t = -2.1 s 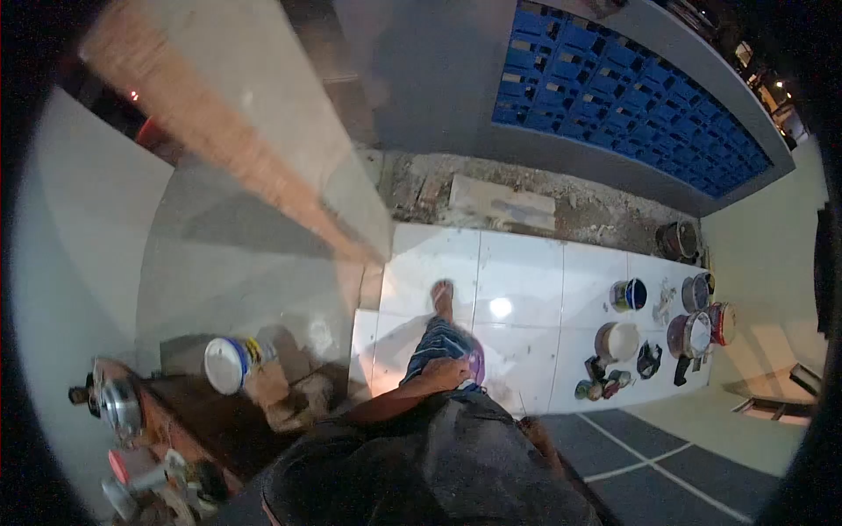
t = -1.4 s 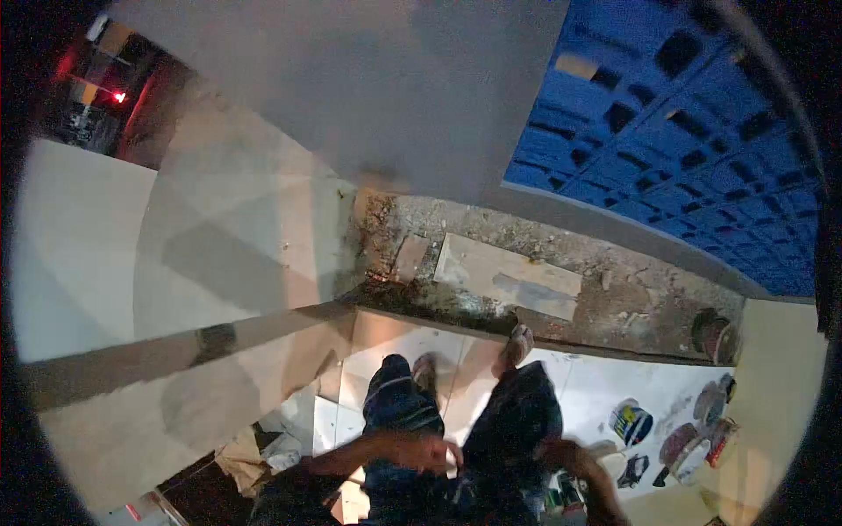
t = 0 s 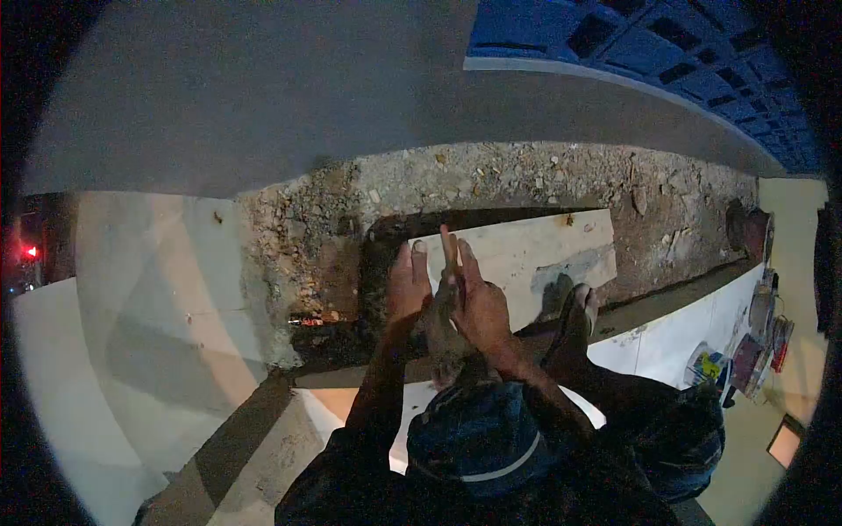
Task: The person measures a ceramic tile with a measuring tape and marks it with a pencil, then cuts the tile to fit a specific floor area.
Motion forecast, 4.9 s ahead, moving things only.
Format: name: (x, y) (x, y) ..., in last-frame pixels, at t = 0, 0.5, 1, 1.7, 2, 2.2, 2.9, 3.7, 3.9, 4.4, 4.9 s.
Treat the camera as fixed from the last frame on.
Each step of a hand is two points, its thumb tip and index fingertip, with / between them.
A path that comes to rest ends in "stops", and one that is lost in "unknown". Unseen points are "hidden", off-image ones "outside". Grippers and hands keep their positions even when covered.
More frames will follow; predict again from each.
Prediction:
thin orange hacksaw blade: (455, 274) (427, 271) (431, 270) (434, 268) (433, 271) (433, 273) (432, 273) (434, 275) (429, 245) (437, 266) (428, 239)
left hand: (419, 243)/(410, 241) (409, 254)/(404, 253) (414, 252)/(410, 259) (419, 253)/(412, 254) (416, 249)/(410, 250) (416, 248)/(408, 248) (416, 246)/(414, 250) (417, 254)/(410, 251) (424, 258)/(414, 257) stops
right hand: (454, 283)/(466, 245) (426, 288)/(433, 244) (433, 300)/(436, 254) (436, 300)/(440, 277) (438, 306)/(441, 275) (434, 305)/(437, 294) (439, 305)/(441, 287) (441, 311)/(444, 296) (435, 288)/(437, 270) (444, 290)/(439, 251) (437, 272)/(432, 223)

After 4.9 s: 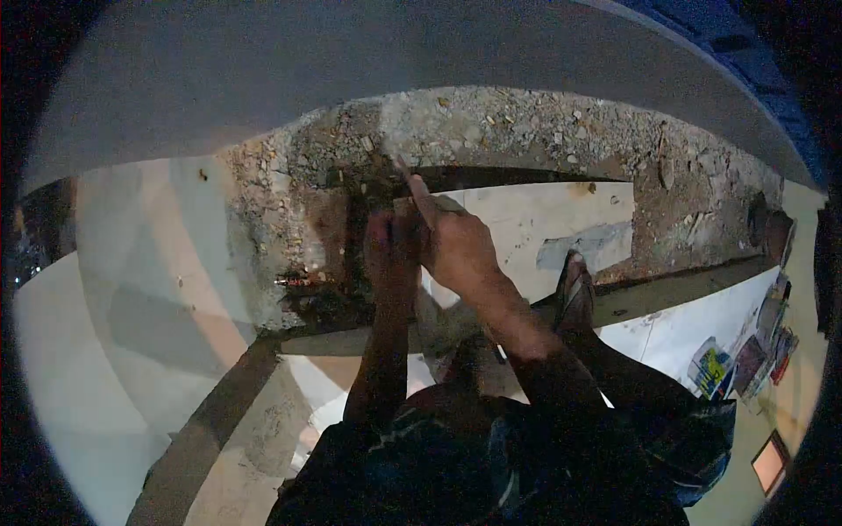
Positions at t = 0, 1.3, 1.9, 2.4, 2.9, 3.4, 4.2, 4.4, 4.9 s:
off-white tapered tile panel with a grey patch: (520, 237) (526, 233) (519, 229) (516, 227) (526, 224) (538, 221) (544, 220) (541, 220) (532, 217)
thin orange hacksaw blade: (418, 199) (435, 204) (430, 207) (437, 216) (431, 217) (435, 222) (445, 228) (447, 229) (453, 232)
left hand: (403, 214)/(404, 219) (410, 208)/(412, 217) (402, 203)/(403, 212) (403, 210)/(404, 222) (385, 211)/(393, 202) (396, 197)/(383, 190) (391, 191)/(392, 178) (379, 195)/(375, 181) (409, 190)/(402, 182)
right hand: (428, 239)/(423, 180) (442, 239)/(438, 180) (443, 252)/(436, 190) (445, 253)/(451, 206) (440, 261)/(436, 244) (432, 237)/(437, 231) (422, 216)/(417, 213) (453, 267)/(456, 260) (457, 259)/(450, 227)

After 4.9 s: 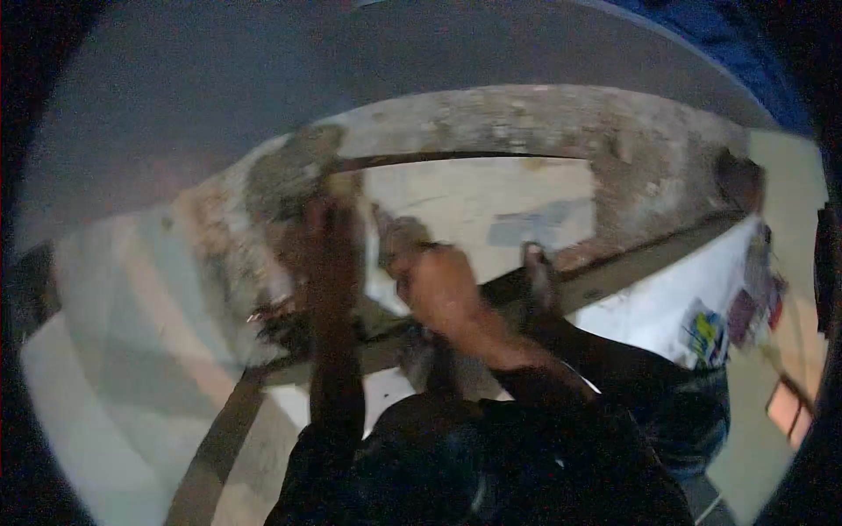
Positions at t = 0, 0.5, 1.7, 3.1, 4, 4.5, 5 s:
off-white tapered tile panel with a grey patch: (471, 217) (461, 223) (467, 227) (441, 228) (284, 491) (352, 483) (399, 493)
thin orange hacksaw blade: (392, 247) (362, 209) (361, 192) (343, 254) outside (404, 521) (415, 499)
left hand: (345, 214)/(337, 206) (343, 206)/(343, 216) (349, 208)/(348, 216) (306, 254)/(311, 249) outside outside/(382, 516) outside
right hand: (400, 272)/(389, 243) (383, 252)/(375, 218) (383, 244)/(372, 192) (345, 266)/(344, 248) outside outside/(380, 525) (419, 505)/(406, 500)

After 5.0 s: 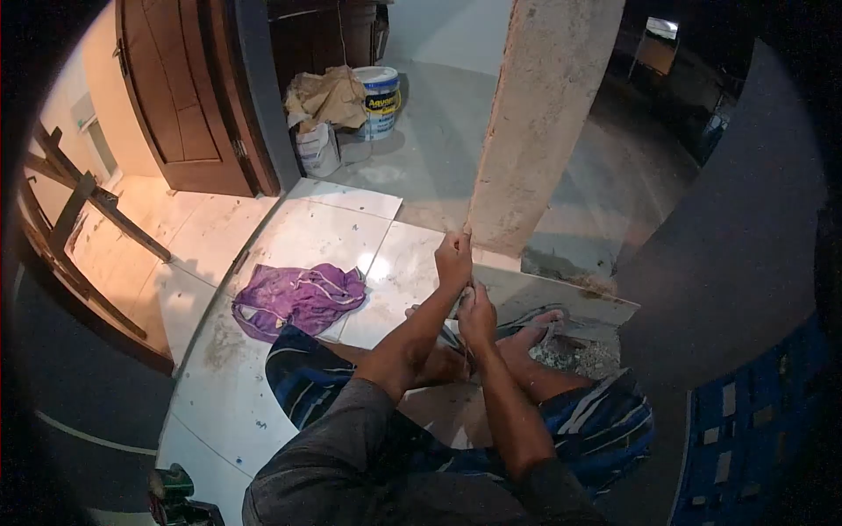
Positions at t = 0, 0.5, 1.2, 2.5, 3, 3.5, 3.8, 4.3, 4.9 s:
off-white tapered tile panel with a grey patch: (537, 300) (523, 275) (518, 273) (516, 272) stops
thin orange hacksaw blade: (471, 289) (465, 265) (464, 262) (458, 251) (466, 270) (470, 274) (474, 281) (468, 271) (461, 252)
left hand: (469, 230)/(467, 243) (461, 226)/(455, 243) (452, 234)/(449, 251) (451, 239)/(447, 257) (451, 238)/(448, 256) (449, 237)/(447, 254) (435, 249)/(439, 269) (449, 251)/(446, 267) (450, 253)/(446, 267)
right hand: (470, 287)/(470, 282) (468, 264)/(468, 263) (464, 276)/(468, 263) (459, 265)/(462, 265) (464, 272)/(467, 270) (470, 284)/(471, 282) (475, 296)/(479, 284) (470, 292)/(471, 271) (462, 273)/(464, 254)

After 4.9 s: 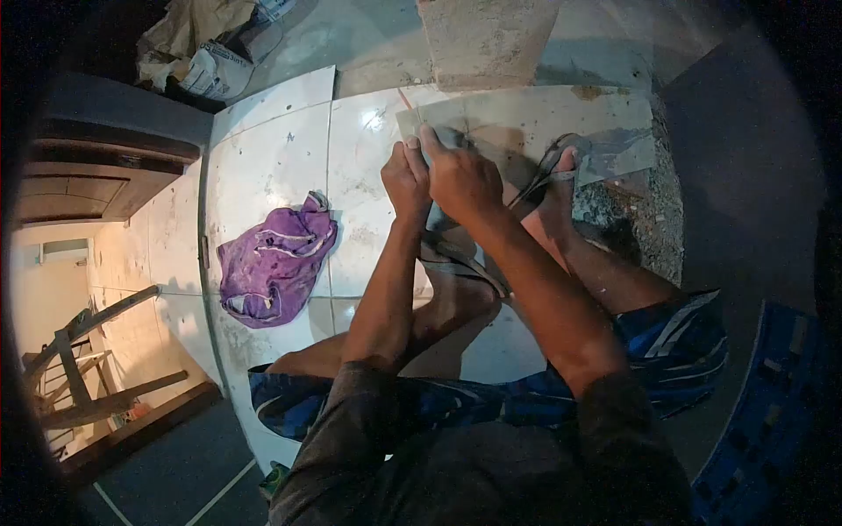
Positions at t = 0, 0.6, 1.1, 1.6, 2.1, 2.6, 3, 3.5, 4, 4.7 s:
thin orange hacksaw blade: (428, 135) (424, 133) (448, 172) (452, 162) (446, 167) (449, 165) (436, 147) (437, 154) (454, 171) (457, 178)
right hand: (441, 172)/(434, 137) (439, 169)/(432, 140) (453, 189)/(446, 161) (463, 194)/(457, 156) (456, 203)/(451, 169) (449, 187)/(443, 158) (446, 174)/(440, 150) (451, 183)/(439, 149) (454, 193)/(458, 178) (448, 179)/(461, 182)

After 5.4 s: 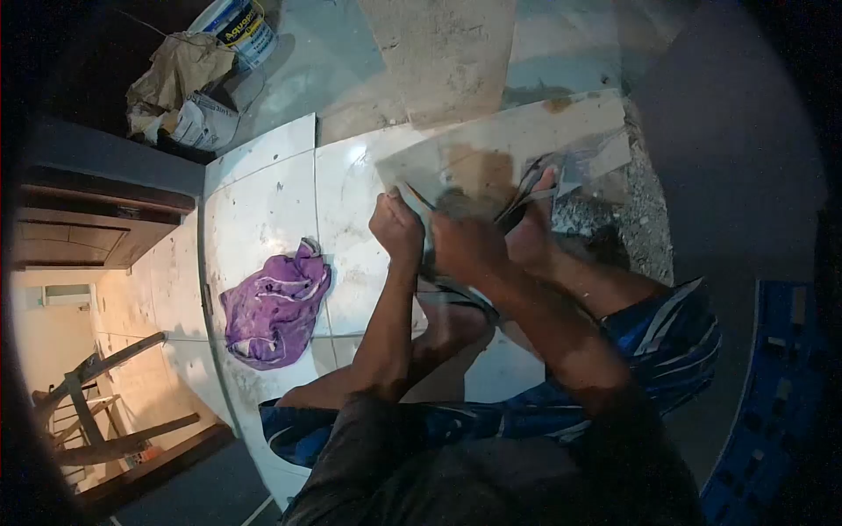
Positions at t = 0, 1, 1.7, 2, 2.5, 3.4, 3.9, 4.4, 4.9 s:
off-white tapered tile panel with a grey patch: (503, 162) (499, 161) (504, 159) (511, 161) (514, 198) (461, 225) (391, 146) (387, 113) (391, 134)
thin orange hacksaw blade: (437, 212) (434, 211) (447, 217) (554, 265) (642, 386) (569, 389) (557, 342) (529, 320) (303, 268)
left hand: (392, 191)/(401, 209) (393, 184)/(402, 200) (392, 182)/(402, 199) (385, 174)/(392, 193) (360, 212)/(367, 223) (298, 261)/(315, 272) (206, 236)/(229, 234) (229, 198)/(231, 188) (230, 223)/(260, 228)
right hand: (422, 227)/(436, 222) (430, 217)/(441, 217) (453, 231)/(457, 230) (560, 295)/(560, 269) (647, 391)/(632, 358) (580, 403)/(572, 380) (564, 369)/(558, 335) (530, 341)/(521, 308) (317, 286)/(285, 220)

